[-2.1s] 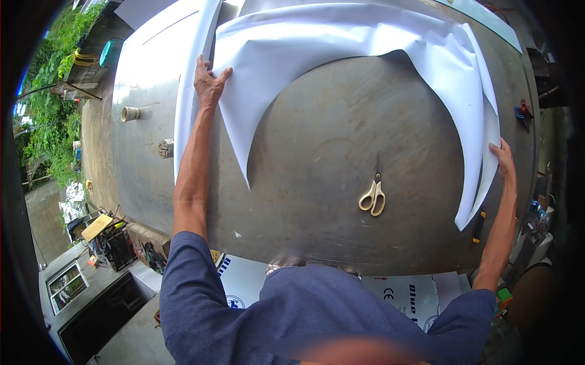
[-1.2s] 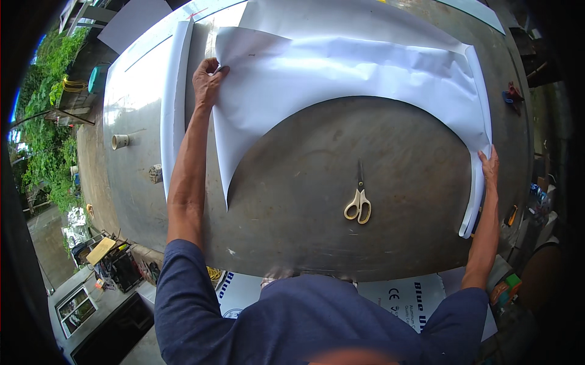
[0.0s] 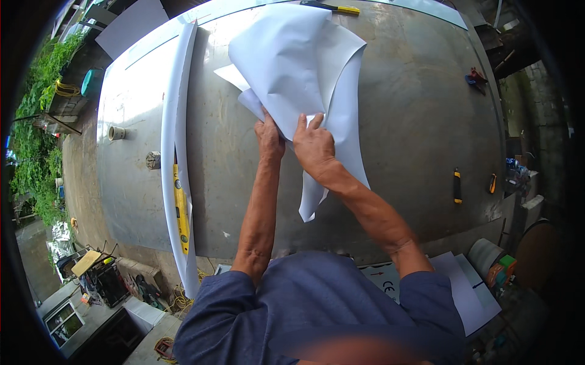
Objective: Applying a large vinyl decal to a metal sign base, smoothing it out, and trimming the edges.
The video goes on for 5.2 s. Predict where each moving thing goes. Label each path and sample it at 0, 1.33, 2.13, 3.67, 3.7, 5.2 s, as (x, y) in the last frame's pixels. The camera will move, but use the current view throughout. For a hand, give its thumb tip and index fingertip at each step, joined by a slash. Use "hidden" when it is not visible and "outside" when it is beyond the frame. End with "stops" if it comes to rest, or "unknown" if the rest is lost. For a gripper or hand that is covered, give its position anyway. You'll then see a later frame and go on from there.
white vinyl offcut: (302, 82) (316, 149) (300, 147) (281, 122) (279, 122) (271, 109)
left hand: (267, 105)/(274, 104) (329, 114)/(308, 104) (265, 159)/(288, 145) (272, 165)/(244, 141) (272, 172)/(233, 139) (266, 100)/(262, 111)
right hand: (308, 139)/(305, 113) (353, 172)/(350, 145) (354, 192)/(347, 166) (305, 155)/(306, 145) (307, 155)/(308, 144) (282, 118)/(285, 106)

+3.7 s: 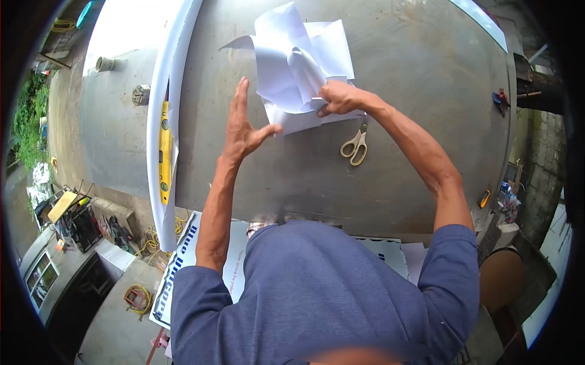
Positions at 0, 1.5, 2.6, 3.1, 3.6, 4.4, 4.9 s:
white vinyl offcut: (300, 73) (294, 57) (275, 51) (224, 170) (225, 257) (258, 227) (247, 144)
left hand: (284, 128)/(246, 81) (292, 46)/(282, 56) (289, 60)/(280, 56) (223, 183)/(215, 168) (216, 261)/(214, 254) (250, 232)/(250, 228) (308, 230)/(305, 228)
right hand: (322, 116)/(326, 105) (305, 69)/(310, 58) (285, 73)/(305, 51) (248, 205)/(243, 170) (240, 267)/(235, 250) (278, 234)/(273, 223) (251, 154)/(255, 140)

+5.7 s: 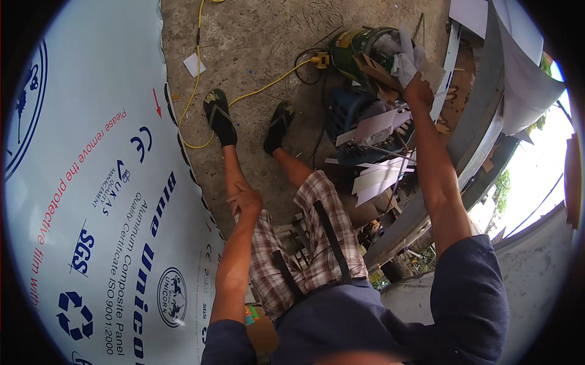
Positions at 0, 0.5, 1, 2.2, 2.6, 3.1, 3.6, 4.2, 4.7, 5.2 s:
white vinyl offcut: (405, 60) (401, 61) (416, 71) (416, 70) (411, 70) (404, 70) (416, 65) (419, 61) (417, 62) hidden
left hand: (252, 206)/(248, 188) (251, 196)/(243, 186) (244, 193)/(238, 186) (245, 199)/(242, 193) (242, 202)/(236, 195) (246, 200)/(241, 182) (251, 195)/(222, 185) (249, 198)/(220, 187) (251, 190)/(226, 182) (217, 197)/(202, 176)
right hand: (411, 84)/(419, 76) (387, 46)/(390, 50) (425, 63)/(427, 65) (386, 41)/(394, 46) (379, 42)/(386, 44) (384, 75)/(392, 57) (376, 66)/(378, 45) (364, 58)/(360, 41) (381, 44)/(385, 35) (378, 194)/(373, 168)

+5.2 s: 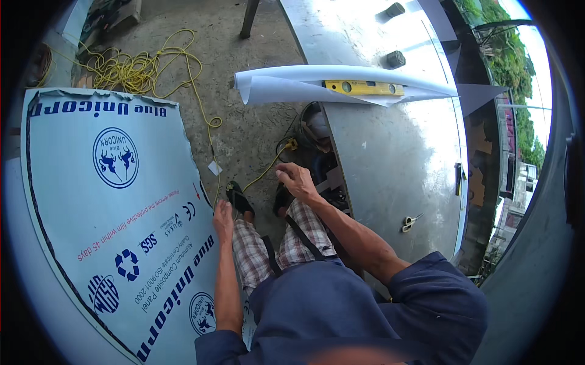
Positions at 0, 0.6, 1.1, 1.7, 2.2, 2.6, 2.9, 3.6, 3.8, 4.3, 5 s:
cream-handled scissors: (410, 223) (410, 223) (410, 223) (410, 223) (410, 223) (410, 223) (417, 230) (403, 294) stops
rolled vinyl decal with black and orange print: (361, 78) (385, 83) (374, 86) (368, 88) (376, 133) (382, 173) (387, 187) (376, 175) (382, 177) (380, 179) (388, 179)
yellow spirit level: (365, 88) (365, 88) (364, 91) (366, 98) (384, 152) (388, 198) (388, 215) (388, 215) (388, 215) (385, 212) (397, 214)
left hand: (227, 204)/(222, 201) (340, 81)/(340, 67) (350, 90)/(350, 73) (358, 90)/(352, 78) (372, 145)/(367, 131) (380, 193)/(376, 177) (381, 209)/(375, 196) (363, 197)/(362, 182) (368, 197)/(379, 180) (381, 193)/(387, 177) (401, 192)/(396, 179)
right hand: (280, 174)/(279, 167) (391, 121)/(386, 116) (376, 101)/(384, 116) (379, 113)/(377, 114) (391, 164)/(388, 166) (399, 202)/(394, 201) (398, 223)/(404, 219) (395, 277)/(399, 275) (406, 256)/(408, 253) (404, 199)/(400, 202) (397, 211)/(396, 204)

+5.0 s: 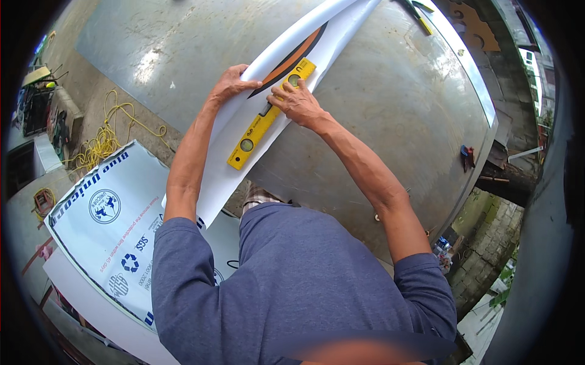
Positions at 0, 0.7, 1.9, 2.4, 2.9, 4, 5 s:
rolled vinyl decal with black and orange print: (263, 78) (276, 81) (306, 108) (307, 101) (306, 94) (287, 76) (284, 79)
yellow spirit level: (269, 113) (390, 149) (398, 175) stops
left hand: (261, 84)/(256, 74) (267, 97)/(261, 80) (279, 138)/(274, 120) (282, 127)/(276, 105) (280, 120)/(272, 100) (223, 83)/(240, 69) (263, 95)/(256, 72)
right hand: (281, 105)/(274, 99) (386, 165)/(399, 156) (316, 115)/(329, 110) (336, 110)/(339, 112) (341, 104)/(340, 108) (343, 102)/(339, 105) (341, 112)/(340, 114)

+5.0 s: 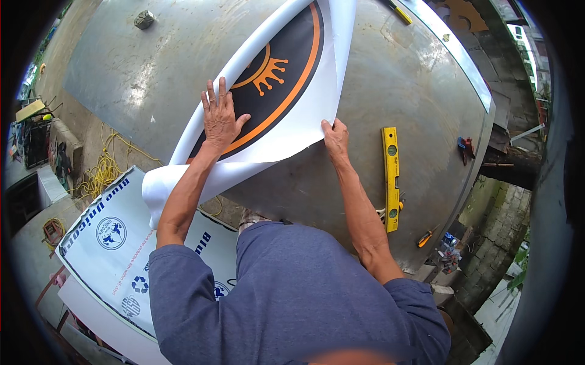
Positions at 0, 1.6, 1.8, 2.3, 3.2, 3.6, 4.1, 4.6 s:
rolled vinyl decal with black and orange print: (261, 96) (305, 75) (310, 75) (320, 75) (292, 102) (292, 121) (304, 136) (292, 164)
black hand riveter with yellow grips: (398, 10) (408, 27) (425, 37) (385, 40) (402, 47) (402, 47) (402, 47) hidden
left hand: (241, 115)/(231, 93) (364, 65)/(372, 52) (369, 71)/(378, 59) (371, 72)/(376, 53) (250, 138)/(255, 110) (254, 160)/(246, 128) (278, 168)/(281, 140) (284, 155)/(291, 132)
right hand: (324, 121)/(323, 123) (410, 34)/(415, 39) (425, 49)/(426, 54) (390, 47)/(386, 54) (329, 99)/(344, 89) (330, 134)/(335, 131) (346, 139)/(358, 134) (317, 181)/(323, 176)

